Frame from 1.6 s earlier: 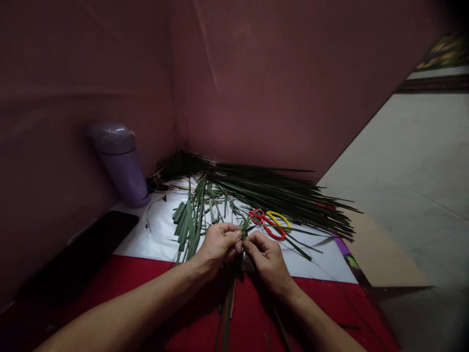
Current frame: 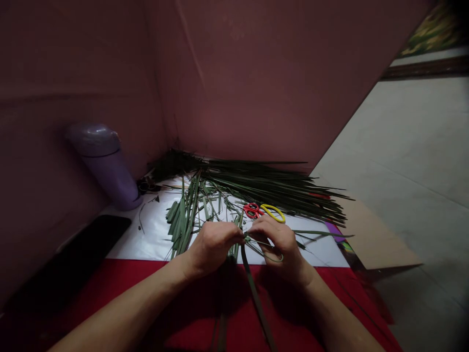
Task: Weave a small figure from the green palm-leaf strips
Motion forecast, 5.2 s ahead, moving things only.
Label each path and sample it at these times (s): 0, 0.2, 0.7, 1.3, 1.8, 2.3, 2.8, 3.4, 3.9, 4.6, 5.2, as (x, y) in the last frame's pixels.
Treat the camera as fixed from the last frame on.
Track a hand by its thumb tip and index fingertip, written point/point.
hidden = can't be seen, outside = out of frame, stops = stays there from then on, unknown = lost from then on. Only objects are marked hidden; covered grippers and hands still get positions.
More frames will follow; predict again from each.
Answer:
green palm-leaf weaving with long trailing strips: (243, 240) (244, 239) (244, 239) (237, 229) (232, 223) (237, 225) (239, 228) (243, 232) (243, 232) (244, 234) (245, 236)
left hand: (244, 237)/(243, 245) (243, 237)/(245, 243) (243, 240)/(249, 243) (236, 223)/(237, 225) (231, 214)/(229, 219) (236, 221)/(234, 227) (238, 223)/(236, 229) (242, 228)/(239, 234) (244, 230)/(240, 237) (244, 230)/(239, 239) (247, 234)/(244, 239)
right hand: (260, 240)/(249, 237) (258, 239)/(251, 237) (255, 237)/(251, 239) (261, 221)/(259, 233) (280, 226)/(271, 226) (262, 222)/(256, 217) (252, 226)/(250, 226) (262, 220)/(261, 208) (265, 218)/(261, 214) (270, 214)/(264, 211) (268, 210)/(268, 212)

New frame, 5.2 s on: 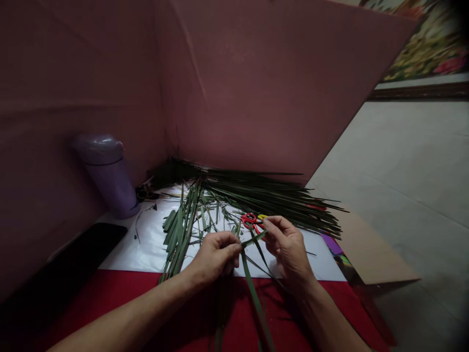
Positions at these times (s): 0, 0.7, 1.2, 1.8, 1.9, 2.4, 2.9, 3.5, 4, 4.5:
green palm-leaf weaving with long trailing strips: (243, 247) (237, 243) (236, 237) (235, 235) (232, 233) (228, 235) (239, 242) (236, 243) (237, 243) (234, 241)
left hand: (245, 245)/(242, 250) (237, 240)/(237, 248) (237, 234)/(234, 241) (233, 231)/(230, 238) (231, 228)/(228, 236) (226, 225)/(223, 233) (241, 241)/(237, 245) (236, 238)/(232, 244) (239, 240)/(236, 246) (234, 233)/(229, 240)
right hand: (265, 221)/(265, 223) (256, 239)/(255, 233) (251, 237)/(247, 233) (244, 242)/(245, 250) (241, 248)/(243, 255) (257, 258)/(263, 266) (243, 242)/(243, 252) (241, 251)/(246, 263) (244, 242)/(245, 251) (244, 241)/(239, 240)

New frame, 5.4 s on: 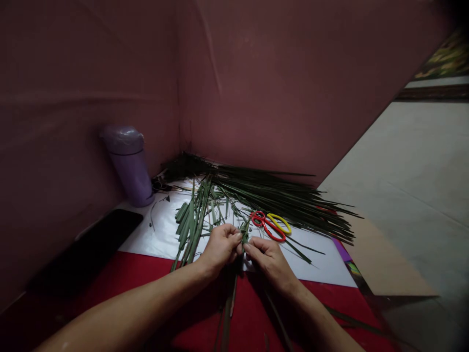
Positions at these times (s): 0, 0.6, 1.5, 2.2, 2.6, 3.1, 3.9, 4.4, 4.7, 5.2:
left hand: (245, 233)/(240, 239) (248, 235)/(244, 243) (248, 234)/(243, 241) (247, 231)/(242, 241) (251, 237)/(247, 245) (248, 239)/(246, 249) (250, 239)/(250, 238) (248, 235)/(244, 236) (247, 236)/(243, 240) (250, 238)/(245, 236)
right hand: (246, 245)/(254, 260) (246, 248)/(257, 264) (249, 238)/(249, 245) (249, 244)/(249, 251) (252, 234)/(251, 239) (251, 236)/(251, 242) (250, 236)/(248, 243) (247, 240)/(246, 248) stops

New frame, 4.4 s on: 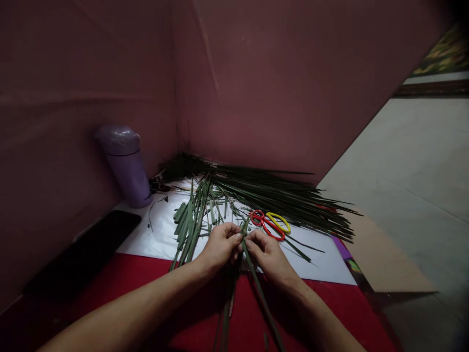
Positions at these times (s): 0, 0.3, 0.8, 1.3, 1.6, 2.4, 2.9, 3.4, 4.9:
left hand: (247, 234)/(243, 235) (245, 235)/(241, 239) (248, 238)/(244, 236) (247, 238)/(241, 245) (245, 238)/(240, 247) (246, 233)/(241, 240) (244, 234)/(242, 236) (244, 239)/(242, 239) (247, 241)/(250, 242)
right hand: (246, 240)/(245, 248) (247, 242)/(246, 252) (248, 241)/(246, 251) (247, 245)/(246, 254) (247, 245)/(246, 255) (252, 239)/(250, 239) (244, 239)/(243, 245) (246, 238)/(249, 245) (247, 235)/(250, 241)

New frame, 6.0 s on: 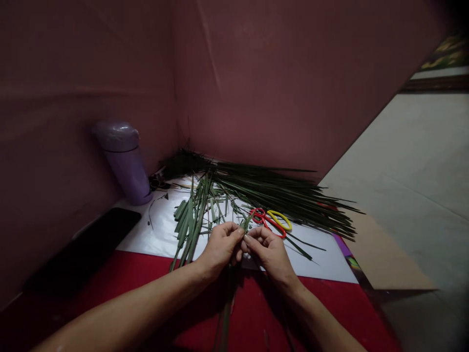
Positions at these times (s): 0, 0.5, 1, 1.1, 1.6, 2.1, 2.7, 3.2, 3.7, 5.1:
green palm-leaf weaving with long trailing strips: (244, 234) (246, 233) (241, 231) (241, 230) (235, 226) (234, 224) (235, 224) (231, 221) (230, 219) (230, 216)
left hand: (247, 227)/(245, 241) (250, 229)/(246, 238) (239, 221)/(236, 227) (237, 221)/(235, 227) (228, 215)/(228, 222) (227, 212)/(225, 217) (228, 213)/(226, 218) (224, 209)/(222, 217) (223, 208)/(223, 217) (224, 206)/(222, 212)
right hand: (245, 235)/(248, 240) (247, 236)/(249, 240) (256, 243)/(264, 249) (260, 242)/(266, 248) (263, 240)/(264, 238) (258, 239)/(262, 238) (259, 230)/(262, 233) (268, 224)/(268, 227) (342, 215)/(339, 216) (271, 251)/(276, 254)

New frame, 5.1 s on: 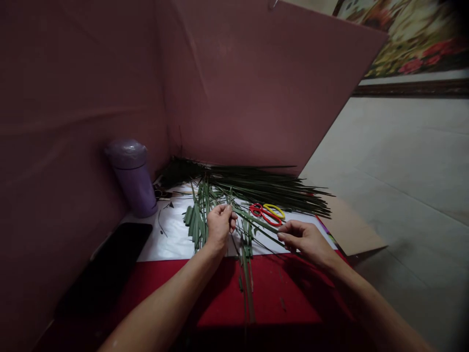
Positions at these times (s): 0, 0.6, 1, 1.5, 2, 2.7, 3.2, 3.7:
green palm-leaf weaving with long trailing strips: (240, 213) (240, 215) (244, 218) (246, 217) (247, 215) (248, 217) (244, 221) (246, 221)
left hand: (234, 205)/(232, 211) (233, 208)/(234, 215) (241, 211)/(241, 216) (245, 212)/(244, 217) (248, 212)/(245, 213) (248, 216)/(246, 221) (247, 219)/(245, 224) (247, 220)/(247, 225)
right hand: (278, 235)/(281, 237) (286, 237)/(285, 235) (246, 220)/(251, 226) (250, 216)/(252, 223) (251, 215)/(254, 221) (258, 215)/(254, 210) (248, 223)/(241, 222) (253, 222)/(247, 223)

